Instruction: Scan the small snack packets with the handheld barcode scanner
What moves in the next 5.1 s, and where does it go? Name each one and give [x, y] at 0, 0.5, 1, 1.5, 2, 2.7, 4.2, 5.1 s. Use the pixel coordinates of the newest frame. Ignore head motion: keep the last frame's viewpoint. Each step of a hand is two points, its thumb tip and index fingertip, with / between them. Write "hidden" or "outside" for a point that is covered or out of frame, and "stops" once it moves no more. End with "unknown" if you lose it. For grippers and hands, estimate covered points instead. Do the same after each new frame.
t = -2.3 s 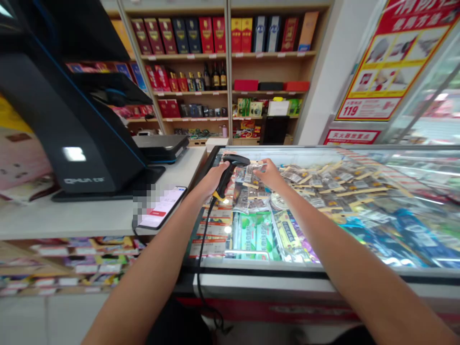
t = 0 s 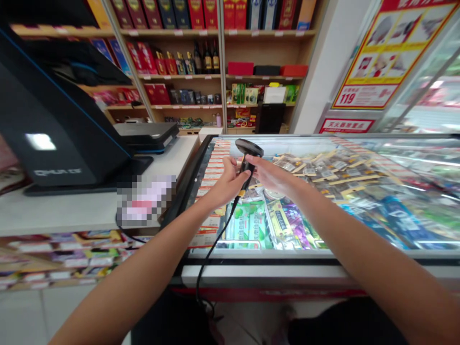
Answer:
black handheld barcode scanner: [248, 157] [304, 147] [286, 175] [278, 183] [279, 174] [279, 176] [279, 188] [277, 181]
small brown snack packet: hidden [242, 169] [241, 173] [241, 179] hidden hidden hidden hidden
small brown snack packet: hidden hidden hidden hidden [252, 180] [250, 184] [243, 188] hidden
left hand: [251, 171]/[237, 166] [241, 167]/[233, 161] [235, 182]/[246, 164] [231, 184]/[249, 169] [221, 170]/[229, 160] [250, 181]/[246, 181] [241, 197]/[245, 184] [227, 176]/[238, 166]
right hand: [241, 160]/[234, 164] [295, 145]/[296, 147] [291, 189]/[289, 186] [286, 196]/[282, 193] [285, 188]/[283, 184] [284, 191]/[282, 186] [286, 201]/[286, 200] [283, 194]/[282, 192]

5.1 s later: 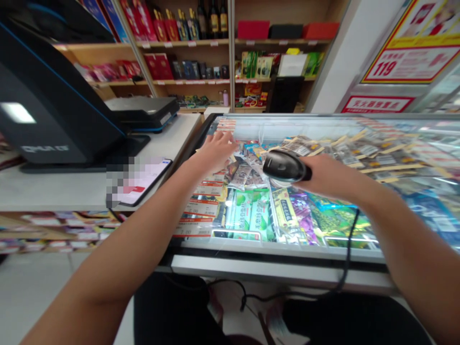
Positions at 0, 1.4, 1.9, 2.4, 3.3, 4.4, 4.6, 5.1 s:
black handheld barcode scanner: [286, 167] [307, 167] [358, 129] [385, 130] [347, 155] [367, 142] [344, 166] [345, 158]
small brown snack packet: hidden hidden hidden [281, 171] [259, 172] hidden hidden hidden
small brown snack packet: hidden hidden hidden hidden hidden [276, 175] [261, 178] [254, 173]
left hand: [228, 159]/[240, 148] [236, 187]/[249, 168] [243, 166]/[246, 147] [283, 195]/[286, 175] [240, 177]/[256, 175] [271, 193]/[266, 187] [254, 189]/[246, 190] [245, 184]/[240, 185]
right hand: [292, 183]/[290, 180] [308, 185]/[305, 180] [342, 143]/[354, 151] [363, 141]/[371, 152] [338, 174]/[358, 179] [346, 162]/[363, 168] [342, 187]/[349, 183] [338, 181]/[356, 182]

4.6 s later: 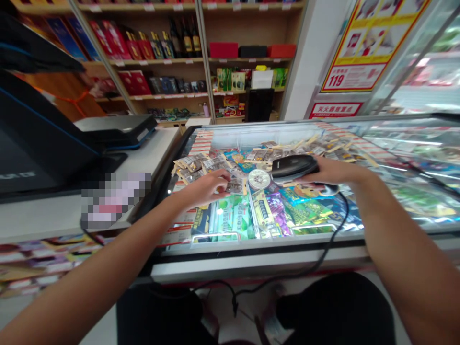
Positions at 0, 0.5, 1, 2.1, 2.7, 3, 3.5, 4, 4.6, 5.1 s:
black handheld barcode scanner: [295, 168] [295, 161] [306, 145] [305, 146] [315, 138] [311, 138] [295, 179] [290, 179] [308, 158] [305, 172]
small brown snack packet: hidden hidden hidden hidden hidden hidden hidden hidden [275, 185] [256, 187]
left hand: [229, 195]/[222, 197] [221, 191]/[217, 193] [259, 176]/[258, 160] [214, 199]/[213, 197] [274, 186]/[269, 168] [278, 226]/[278, 198] [238, 206]/[251, 200] [234, 209]/[250, 206] [250, 198]/[270, 185] [236, 205]/[253, 196]
right hand: [294, 185]/[301, 181] [292, 180]/[307, 180] [293, 161]/[308, 162] [294, 162]/[305, 165] [299, 149]/[307, 151] [295, 151]/[304, 154] [302, 197]/[316, 193] [295, 199]/[311, 193] [301, 175]/[316, 176] [308, 187]/[319, 182]

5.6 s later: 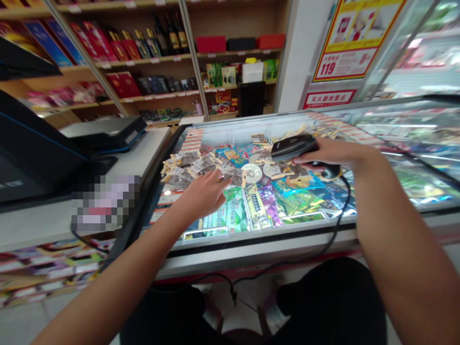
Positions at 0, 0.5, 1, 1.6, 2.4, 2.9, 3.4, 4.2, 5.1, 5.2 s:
black handheld barcode scanner: [296, 149] [308, 127] [280, 161] [275, 172] [297, 154] [289, 167] [301, 151] [285, 174] [307, 160] [310, 158]
small brown snack packet: hidden hidden [236, 186] [229, 195] hidden hidden hidden hidden hidden hidden
small brown snack packet: hidden hidden [279, 217] [279, 217] [279, 217] [279, 217] [279, 217] [240, 192] hidden hidden
left hand: [220, 193]/[230, 183] [272, 181]/[269, 164] [226, 212]/[225, 197] [217, 215]/[224, 195] [243, 201]/[241, 181] [238, 206]/[239, 185] [238, 192]/[246, 183] [226, 219]/[233, 206] [238, 200]/[236, 187] [256, 201]/[255, 183]
right hand: [291, 165]/[306, 166] [291, 137]/[301, 138] [282, 181]/[280, 173] [279, 194]/[291, 187] [294, 175]/[306, 173] [292, 187]/[308, 179] [293, 169]/[310, 166] [290, 194]/[299, 186] unknown

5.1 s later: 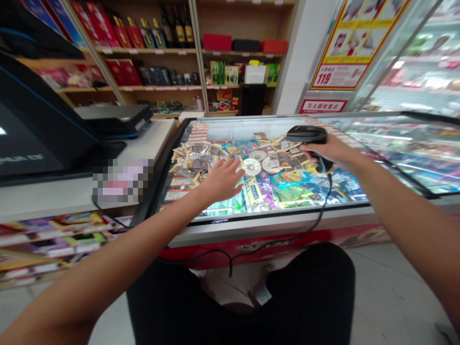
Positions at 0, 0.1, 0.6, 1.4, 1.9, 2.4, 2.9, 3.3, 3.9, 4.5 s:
black handheld barcode scanner: [303, 152] [305, 151] [317, 144] [300, 164] [307, 141] [327, 142] [307, 156] [316, 160] [312, 158] [364, 143]
small brown snack packet: hidden hidden [276, 177] [254, 182] hidden hidden hidden hidden hidden hidden
small brown snack packet: hidden hidden hidden hidden hidden [291, 165] [273, 172] [274, 177] [268, 172] hidden
left hand: [242, 184]/[241, 174] [258, 186]/[258, 172] [273, 195]/[273, 176] [244, 188]/[248, 183] [246, 181]/[246, 172] [296, 193]/[294, 174] [272, 208]/[276, 185] [272, 206]/[272, 185] [271, 203]/[266, 181] [279, 178]/[272, 162]

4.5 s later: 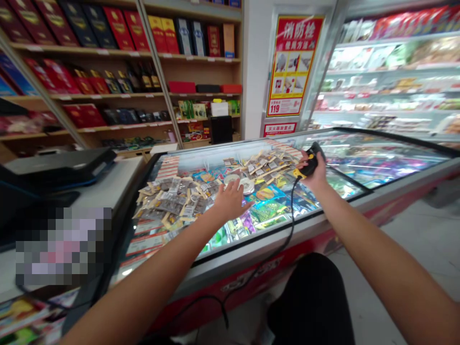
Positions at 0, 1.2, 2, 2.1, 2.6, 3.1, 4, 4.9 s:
black handheld barcode scanner: [310, 160] [256, 141] [250, 166] [249, 165] [230, 167] [232, 164] [284, 146] [266, 145]
small brown snack packet: hidden hidden [227, 179] [223, 175] [188, 156] [191, 155] hidden hidden
left hand: [252, 202]/[243, 188] [239, 193]/[233, 185] [225, 188]/[221, 170] [219, 180]/[215, 162] [185, 156]/[181, 153] [187, 157]/[182, 153] [227, 160]/[218, 162] [218, 139]/[215, 136]
right hand: [315, 153]/[306, 153] [255, 132]/[251, 141] [243, 159]/[246, 163] [242, 157]/[245, 163] [234, 171]/[233, 178] [234, 170]/[234, 176] [294, 139]/[285, 143] [264, 142]/[259, 144]

